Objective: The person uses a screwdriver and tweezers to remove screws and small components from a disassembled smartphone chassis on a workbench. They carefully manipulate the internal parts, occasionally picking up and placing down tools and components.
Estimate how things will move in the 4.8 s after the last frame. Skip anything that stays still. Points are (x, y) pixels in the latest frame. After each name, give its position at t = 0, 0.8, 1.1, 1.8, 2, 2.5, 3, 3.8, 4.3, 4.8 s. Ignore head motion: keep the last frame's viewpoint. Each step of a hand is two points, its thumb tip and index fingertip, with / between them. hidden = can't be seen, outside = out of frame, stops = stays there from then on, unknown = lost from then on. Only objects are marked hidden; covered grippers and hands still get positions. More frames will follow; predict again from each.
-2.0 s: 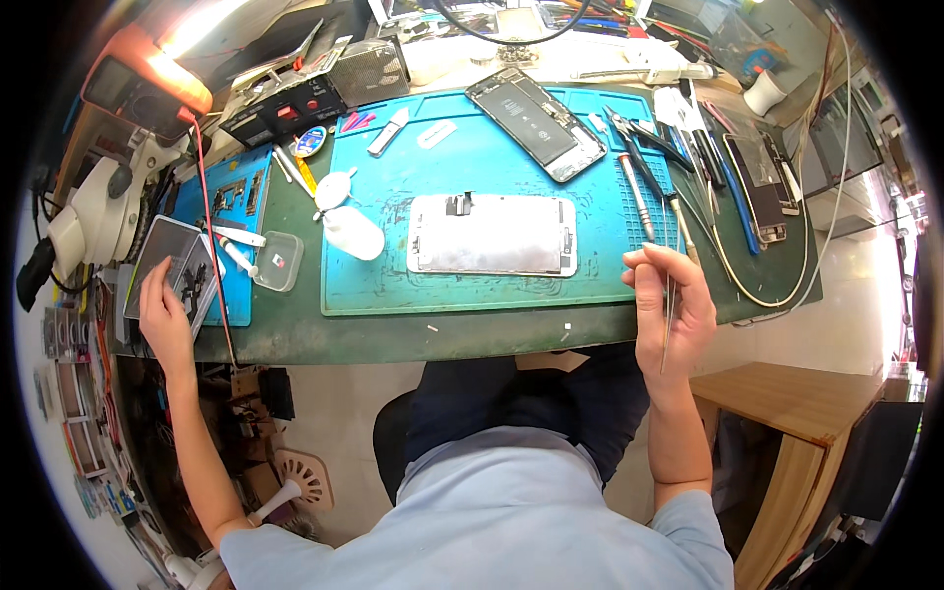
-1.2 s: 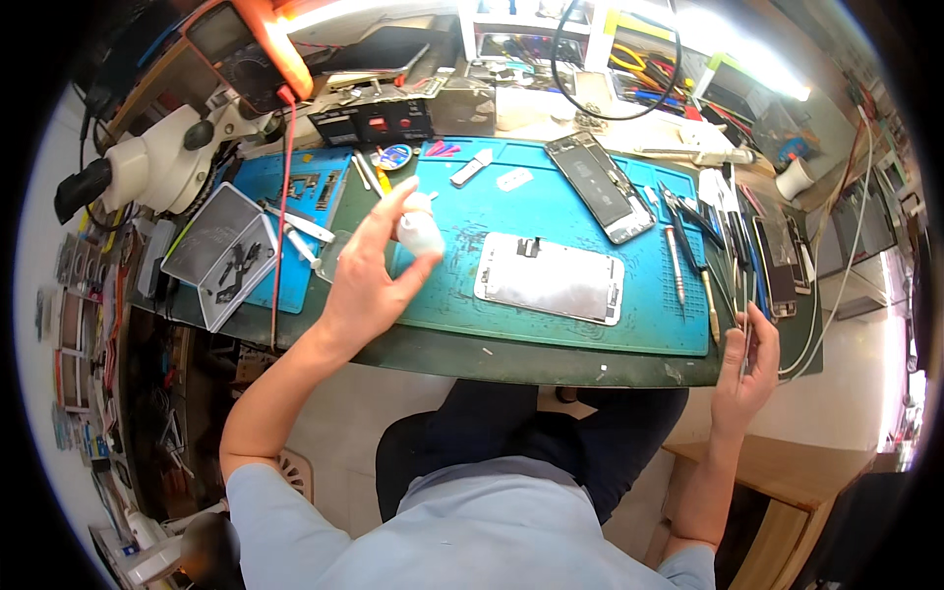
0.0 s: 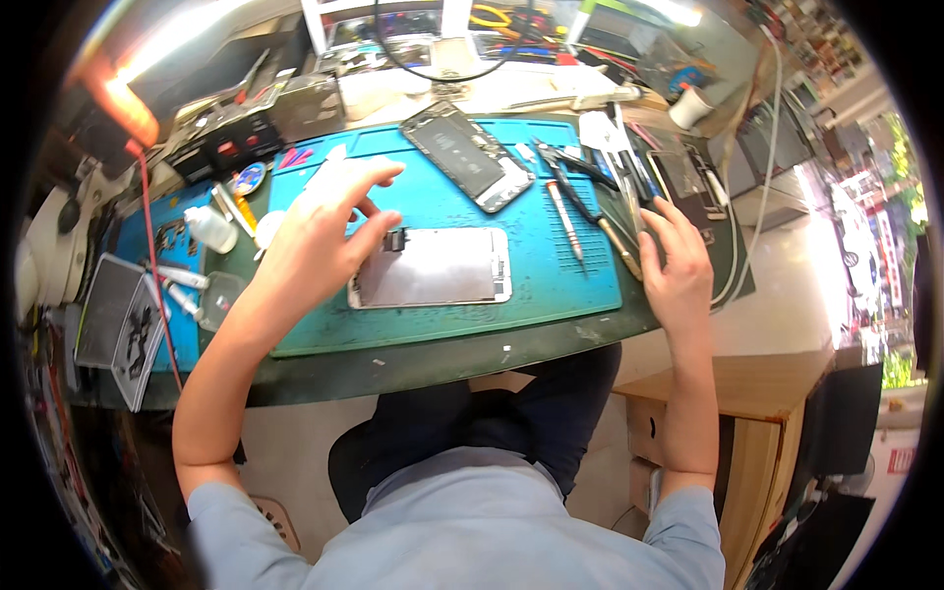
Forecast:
white phone screen assembly: (431, 267) (419, 298) (397, 342) (420, 273) (420, 273) (444, 274) (417, 281) (412, 278) (421, 283) (429, 286)
thin metal screwdriver: hidden hidden (642, 217) (627, 270) (551, 264) (506, 241) (497, 242) (493, 241) stops
left hand: (388, 229)/(397, 171) (375, 311)/(396, 260) (364, 377)/(378, 332) (470, 365)/(480, 336) (441, 329)/(447, 320) (453, 248)/(459, 236) (451, 239)/(459, 231) (447, 231)/(454, 222) (449, 236)/(472, 211) (453, 234)/(492, 205)
right hand: (648, 235)/(649, 213) (657, 234)/(661, 225) (640, 223)/(647, 205) (637, 277)/(629, 257) (561, 277)/(559, 264) (501, 245)/(511, 240) (502, 244)/(513, 242) (508, 251)/(511, 244) (498, 243)/(503, 238) (498, 244)/(504, 240)

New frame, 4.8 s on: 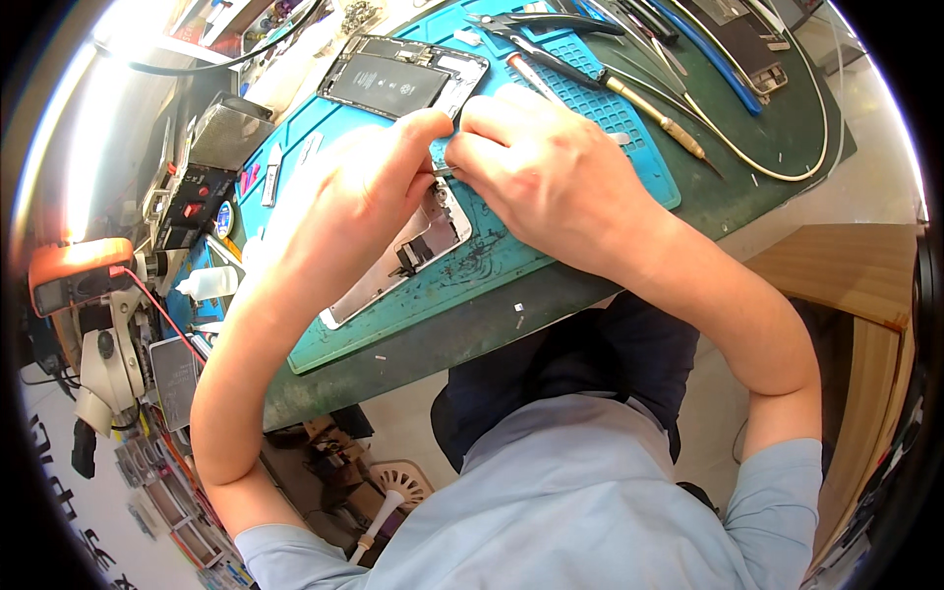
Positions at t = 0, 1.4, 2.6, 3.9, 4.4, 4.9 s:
white phone screen assembly: (403, 255) (396, 256) (405, 248) (417, 233) (410, 248) (409, 249)
thin metal screwdriver: (450, 173) (445, 170) (448, 173) (454, 170) (472, 184) (465, 192)
left hand: (415, 179)/(436, 127) (408, 179)/(437, 107) (415, 177)/(427, 94) (416, 293)/(407, 174) (406, 303)/(409, 190) (407, 302)/(407, 188)
right hand: (467, 169)/(475, 160) (468, 169)/(470, 157) (478, 175)/(473, 158) (484, 157)/(467, 150) (492, 182)/(481, 173) (497, 188)/(480, 180)

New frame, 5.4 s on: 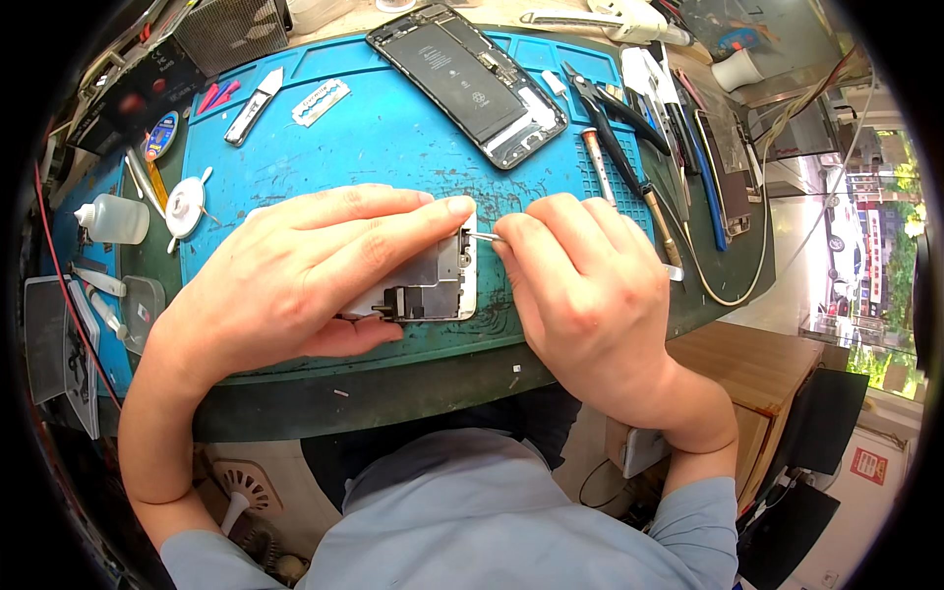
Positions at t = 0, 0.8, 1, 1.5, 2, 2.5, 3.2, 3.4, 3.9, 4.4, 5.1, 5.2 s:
white phone screen assembly: (417, 274) (419, 274) (420, 274) (422, 274) (423, 274) (421, 274) (421, 273) (422, 272) (415, 265) (413, 264) (382, 214) (389, 252)
thin metal screwdriver: (493, 237) (496, 237) (495, 233) (489, 233) (494, 231) (494, 230) (501, 245) (498, 236) (542, 252) (535, 280) (521, 252) (532, 239)
left hand: (378, 323)/(459, 209) (375, 323)/(457, 207) (375, 323)/(455, 208) (375, 320)/(459, 204) (372, 321)/(457, 202) (373, 322)/(459, 200) (372, 321)/(458, 201) (373, 321)/(459, 200) (369, 324)/(455, 188) (347, 304)/(451, 183) (325, 301)/(356, 52) (345, 323)/(375, 101)
right hand: (525, 255)/(522, 242) (521, 244)/(524, 234) (521, 241)/(521, 229) (534, 248)/(523, 229) (527, 232)/(524, 219) (516, 237)/(515, 224) (509, 247)/(508, 232) (508, 244)/(508, 228) (504, 256)/(498, 221) (484, 251)/(482, 234) (494, 240)/(495, 221) (503, 230)/(506, 219)

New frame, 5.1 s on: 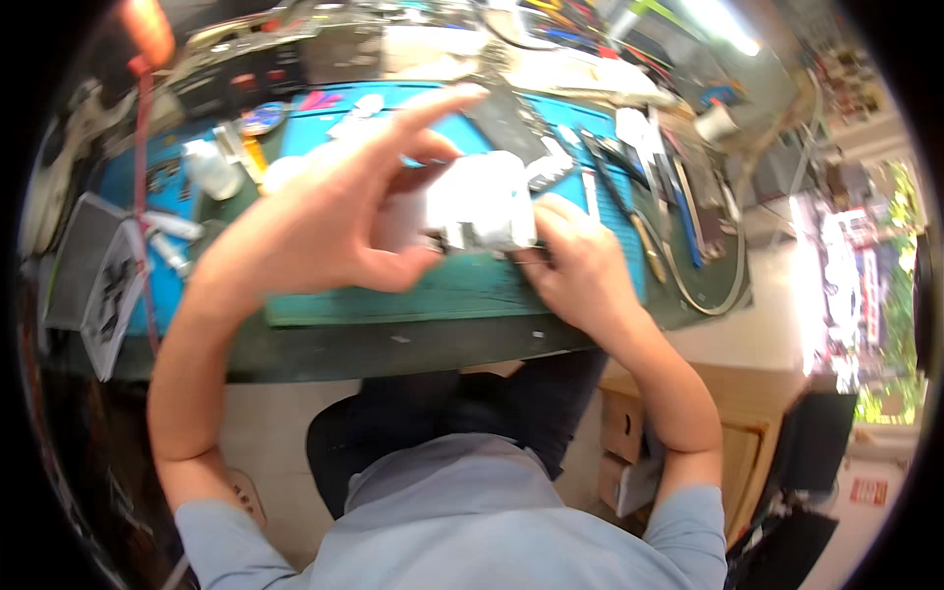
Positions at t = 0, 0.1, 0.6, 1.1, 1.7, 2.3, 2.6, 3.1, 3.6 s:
white phone screen assembly: (454, 206) (456, 233) (477, 262) (426, 275) (426, 275) (426, 275) (426, 275) (452, 262) (491, 236)
thin metal screwdriver: (540, 254) (548, 245) (568, 216) hidden hidden (608, 234) (609, 222) stops
tiny black phone component: hidden hidden hidden (430, 265) (100, 295) hidden hidden hidden hidden
left hand: (406, 259)/(468, 98) (417, 279)/(476, 129) (439, 292)/(503, 193) (452, 283)/(458, 229) (95, 302)/(97, 294) (167, 295)/(168, 260) (331, 289)/(346, 216) (400, 310)/(445, 213) (446, 281)/(487, 191)
right hand: (521, 244)/(523, 230) (527, 239)/(530, 230) (540, 217)/(550, 212) (460, 236)/(469, 228) (553, 279)/(553, 267) (619, 263)/(616, 224) (617, 244)/(624, 217) (620, 256)/(623, 225) (620, 254)/(623, 225)

